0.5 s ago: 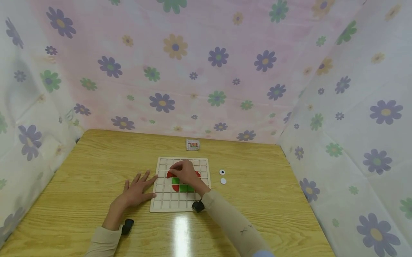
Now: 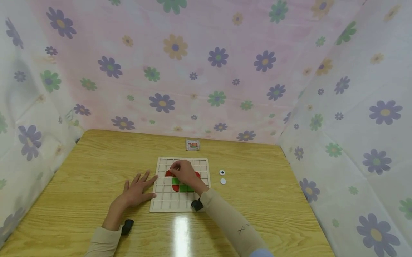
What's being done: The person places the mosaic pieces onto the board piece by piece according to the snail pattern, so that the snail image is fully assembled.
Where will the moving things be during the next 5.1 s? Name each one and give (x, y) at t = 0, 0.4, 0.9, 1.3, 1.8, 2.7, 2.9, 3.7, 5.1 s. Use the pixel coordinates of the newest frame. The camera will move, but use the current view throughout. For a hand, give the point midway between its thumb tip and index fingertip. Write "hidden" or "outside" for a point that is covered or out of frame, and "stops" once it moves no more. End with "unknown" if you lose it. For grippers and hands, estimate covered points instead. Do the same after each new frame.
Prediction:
round white eye piece: (223, 181) (223, 181) (223, 181) (223, 181) (223, 181) (221, 178) (219, 177) (198, 173) (177, 169)
right hand: (172, 171) (173, 174) (172, 174) (188, 175) (222, 181) (225, 177) (223, 176) (203, 172) (181, 168)

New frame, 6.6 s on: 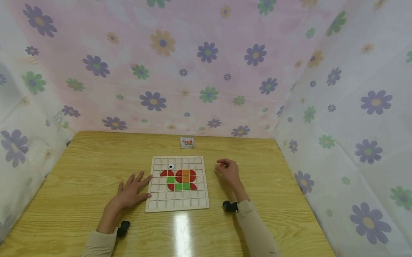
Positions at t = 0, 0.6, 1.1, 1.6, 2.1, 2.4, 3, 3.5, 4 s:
round white eye piece: (217, 169) (216, 170) (212, 170) (194, 169) (174, 164) (171, 163) (164, 165) stops
right hand: (219, 165) (220, 171) (217, 170) (199, 169) (178, 163) (173, 162) (168, 164) stops

